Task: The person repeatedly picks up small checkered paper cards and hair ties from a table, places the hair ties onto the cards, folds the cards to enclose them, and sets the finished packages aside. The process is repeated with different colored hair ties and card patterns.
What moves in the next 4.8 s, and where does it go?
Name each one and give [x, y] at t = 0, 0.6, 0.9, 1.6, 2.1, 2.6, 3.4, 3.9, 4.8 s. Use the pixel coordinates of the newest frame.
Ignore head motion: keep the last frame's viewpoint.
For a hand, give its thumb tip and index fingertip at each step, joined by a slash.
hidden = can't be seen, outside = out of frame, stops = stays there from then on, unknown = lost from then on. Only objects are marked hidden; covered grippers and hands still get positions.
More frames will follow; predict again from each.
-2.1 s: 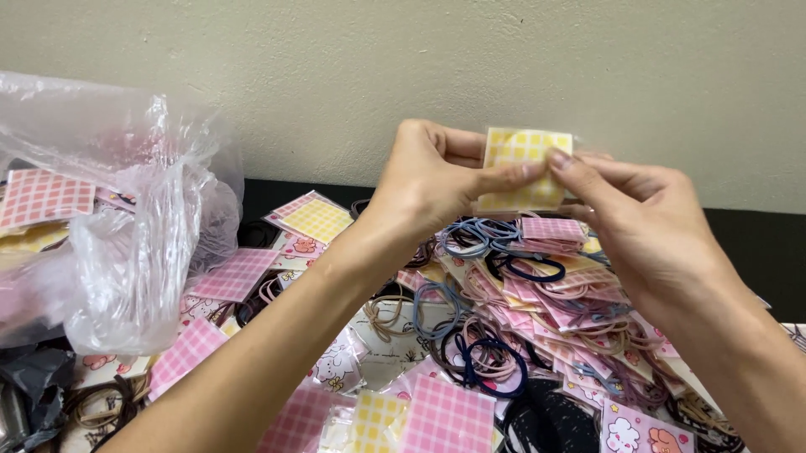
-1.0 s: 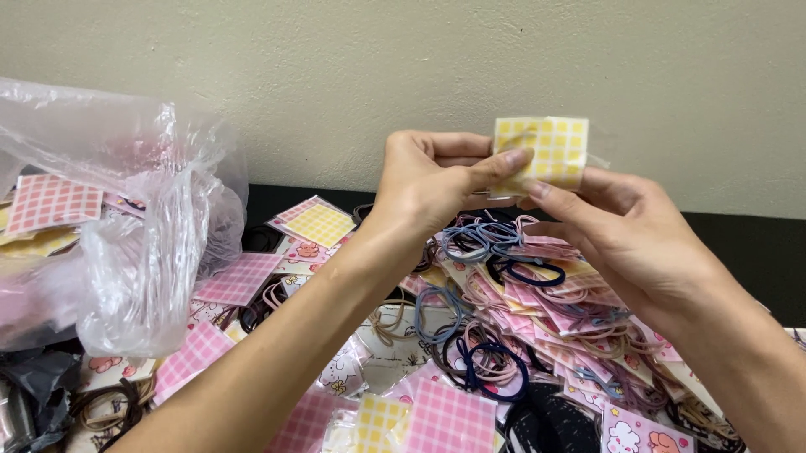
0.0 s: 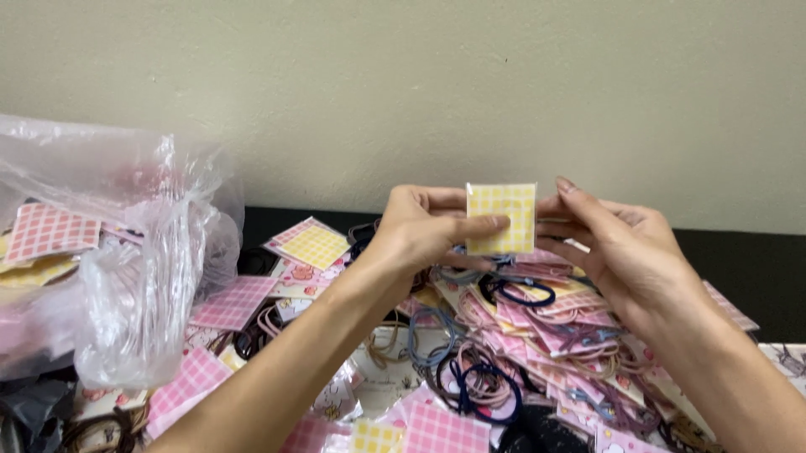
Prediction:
yellow checkered packet with cartoon side: [501, 218] [507, 228] [509, 229] [508, 223] [497, 223] [494, 215] [517, 221] [388, 222] [76, 223]
translucent plastic bag: [120, 245] [120, 245] [120, 245] [120, 245] [120, 245] [120, 245] [120, 245] [18, 285] outside
left hand: [506, 227]/[500, 213] [516, 227]/[514, 218] [519, 229]/[519, 217] [513, 203]/[514, 209] [497, 196]/[500, 206] [484, 184]/[489, 179] [435, 151]/[459, 169] outside [201, 111]/[197, 52]
right hand: [557, 189]/[542, 207] [546, 212]/[534, 210] [548, 212]/[538, 210] [545, 210]/[533, 208] [530, 216]/[517, 217] [530, 211]/[521, 210] [536, 218]/[533, 222] unknown

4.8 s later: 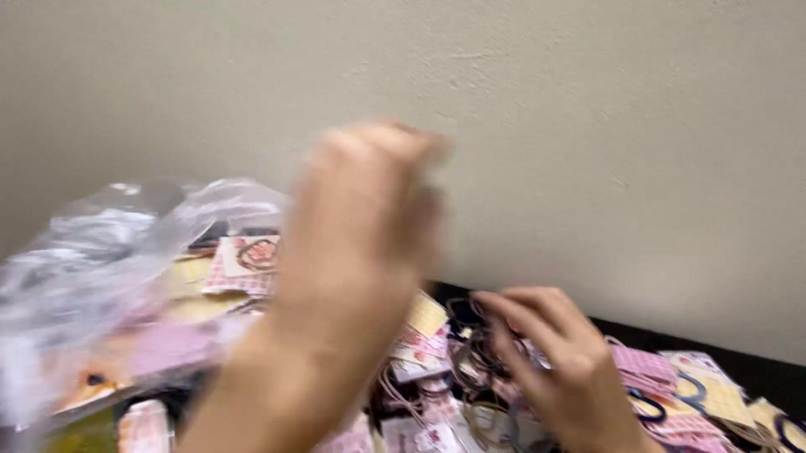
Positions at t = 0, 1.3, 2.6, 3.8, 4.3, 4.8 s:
yellow checkered packet: [426, 313] hidden [549, 350] [544, 376] [554, 387] [548, 379]
gray-brown hair tie: hidden [521, 369] [558, 387] [548, 394] [545, 396] [541, 395]
left hand: [421, 210]/[430, 170] [533, 329]/[495, 331] [534, 380]/[505, 292] [544, 381]/[545, 359] [549, 382]/[558, 365] [545, 374]/[553, 357]
right hand: [486, 332]/[476, 299] [552, 388]/[545, 382] [552, 397]/[571, 337] [563, 378]/[565, 362] [561, 380]/[563, 365] [561, 380]/[557, 360]

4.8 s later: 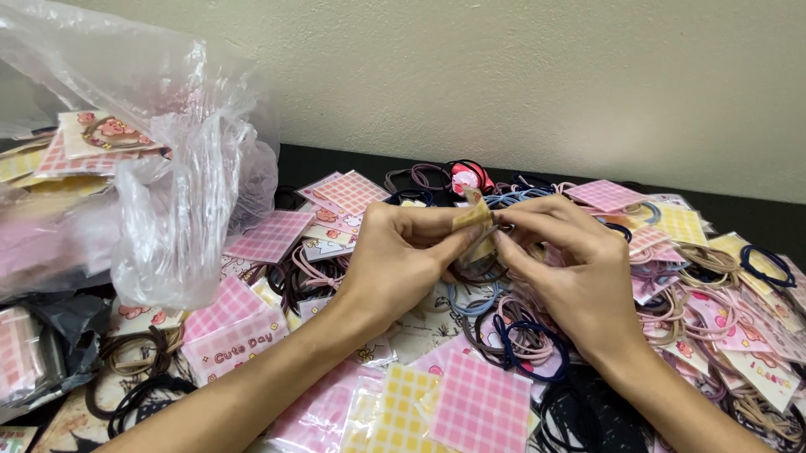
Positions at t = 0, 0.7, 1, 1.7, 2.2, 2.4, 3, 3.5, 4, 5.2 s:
yellow checkered packet: [474, 228] [480, 237] [477, 238] [477, 226] [452, 237] [450, 240] [450, 245] [451, 245] [447, 245] [455, 257]
gray-brown hair tie: [479, 254] [485, 250] [482, 249] [520, 221] [506, 237] [534, 242] [488, 247] [496, 238] [493, 220] [508, 235]
left hand: [481, 230]/[493, 211] [485, 238]/[492, 215] [484, 239]/[492, 214] [476, 235]/[479, 212] [473, 234]/[482, 209] [477, 233]/[482, 216] [483, 245]/[487, 220] [483, 245]/[485, 214] [482, 236]/[478, 210] [489, 246]/[489, 221]
right hand: [501, 236]/[498, 214] [503, 236]/[503, 216] [503, 238]/[502, 215] [535, 223]/[534, 204] [520, 231]/[513, 205] [523, 234]/[524, 191] [497, 234]/[497, 222] [493, 237]/[491, 221] [482, 238]/[478, 217] [485, 238]/[483, 226]

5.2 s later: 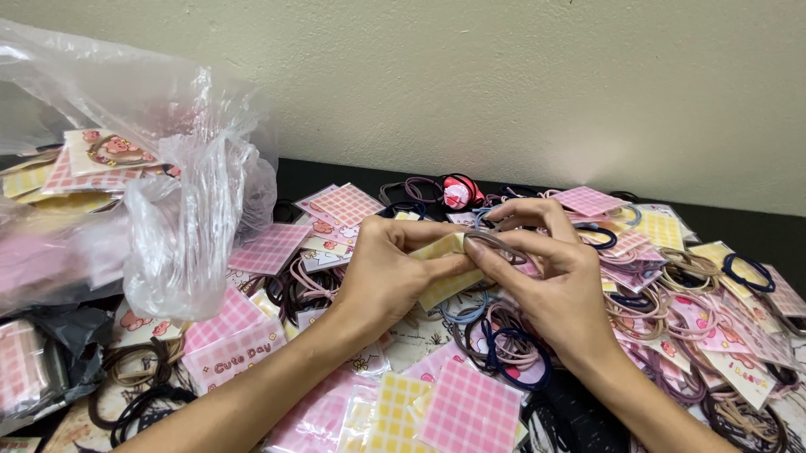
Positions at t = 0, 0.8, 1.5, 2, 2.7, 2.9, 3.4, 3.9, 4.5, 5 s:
yellow checkered packet: [446, 268] [472, 244] [473, 237] [481, 236] [484, 238] [464, 220] [483, 252] [484, 252] [483, 251] [478, 246]
gray-brown hair tie: [496, 247] [519, 237] hidden hidden hidden hidden hidden hidden hidden hidden
left hand: [479, 257]/[478, 233] [478, 240]/[481, 227] [472, 233]/[478, 225] [470, 233]/[470, 220] [470, 239]/[468, 222] [460, 220]/[456, 206] [491, 265]/[483, 234] [483, 254]/[487, 242] [483, 255]/[488, 239] [483, 250]/[486, 234]
right hand: [475, 249]/[472, 238] [495, 232]/[478, 229] [486, 243]/[470, 221] [490, 237]/[472, 228] [476, 259]/[463, 238] [487, 244]/[479, 213] [511, 231]/[511, 211] [523, 219]/[496, 223] [503, 234]/[496, 228] [510, 233]/[503, 230]

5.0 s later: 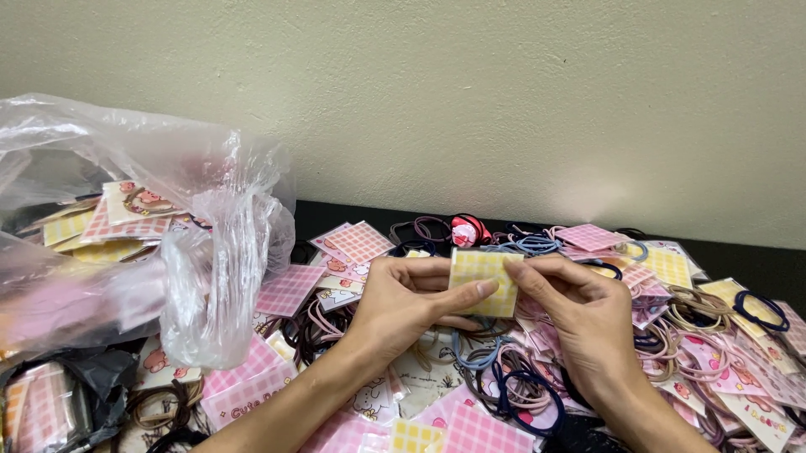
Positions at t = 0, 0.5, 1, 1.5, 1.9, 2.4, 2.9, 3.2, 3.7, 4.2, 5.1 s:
yellow checkered packet: [485, 283] [476, 285] [474, 276] [468, 290] [472, 288] [491, 293] [493, 291] [496, 298] [497, 296] [491, 295] hidden
left hand: [489, 288]/[492, 271] [480, 273]/[481, 273] [465, 255]/[472, 254] [477, 266]/[477, 261] [462, 261]/[470, 252] [477, 271]/[487, 272] [475, 269]/[485, 266] [486, 271]/[488, 267] [484, 269]/[485, 262] [479, 266]/[480, 256] [479, 210]/[479, 239]
right hand: [516, 270]/[509, 267] [519, 271]/[507, 262] [508, 271]/[502, 263] [498, 277]/[491, 282] [502, 272]/[498, 275] [497, 278]/[492, 275] [510, 267]/[504, 262] [503, 259]/[499, 274] [504, 253]/[495, 265] [503, 256]/[501, 253] unknown

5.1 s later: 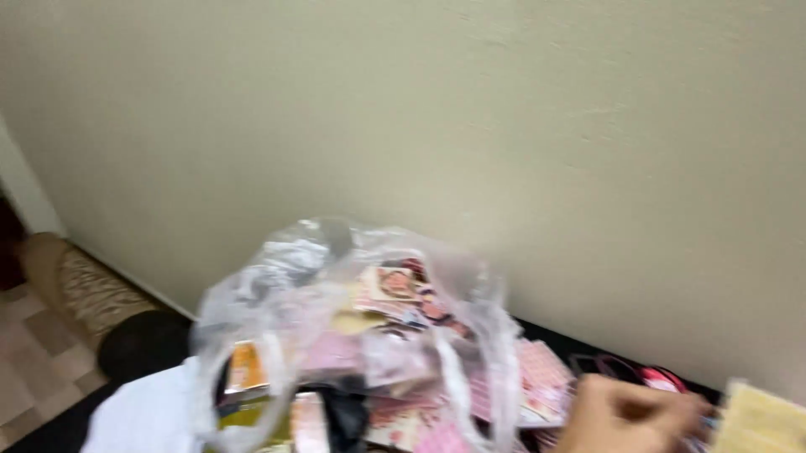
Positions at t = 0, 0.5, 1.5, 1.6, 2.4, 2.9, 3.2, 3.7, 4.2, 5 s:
salmon-pink checkered packet: [542, 365] [542, 365] hidden hidden [683, 450] outside outside outside outside outside
translucent plastic bag: [353, 327] [371, 334] [372, 298] stops
left hand: [697, 402]/[696, 433] [416, 240]/[425, 195] [648, 272]/[644, 254] [720, 332]/[705, 368] [650, 417]/[639, 394] outside outside outside outside outside

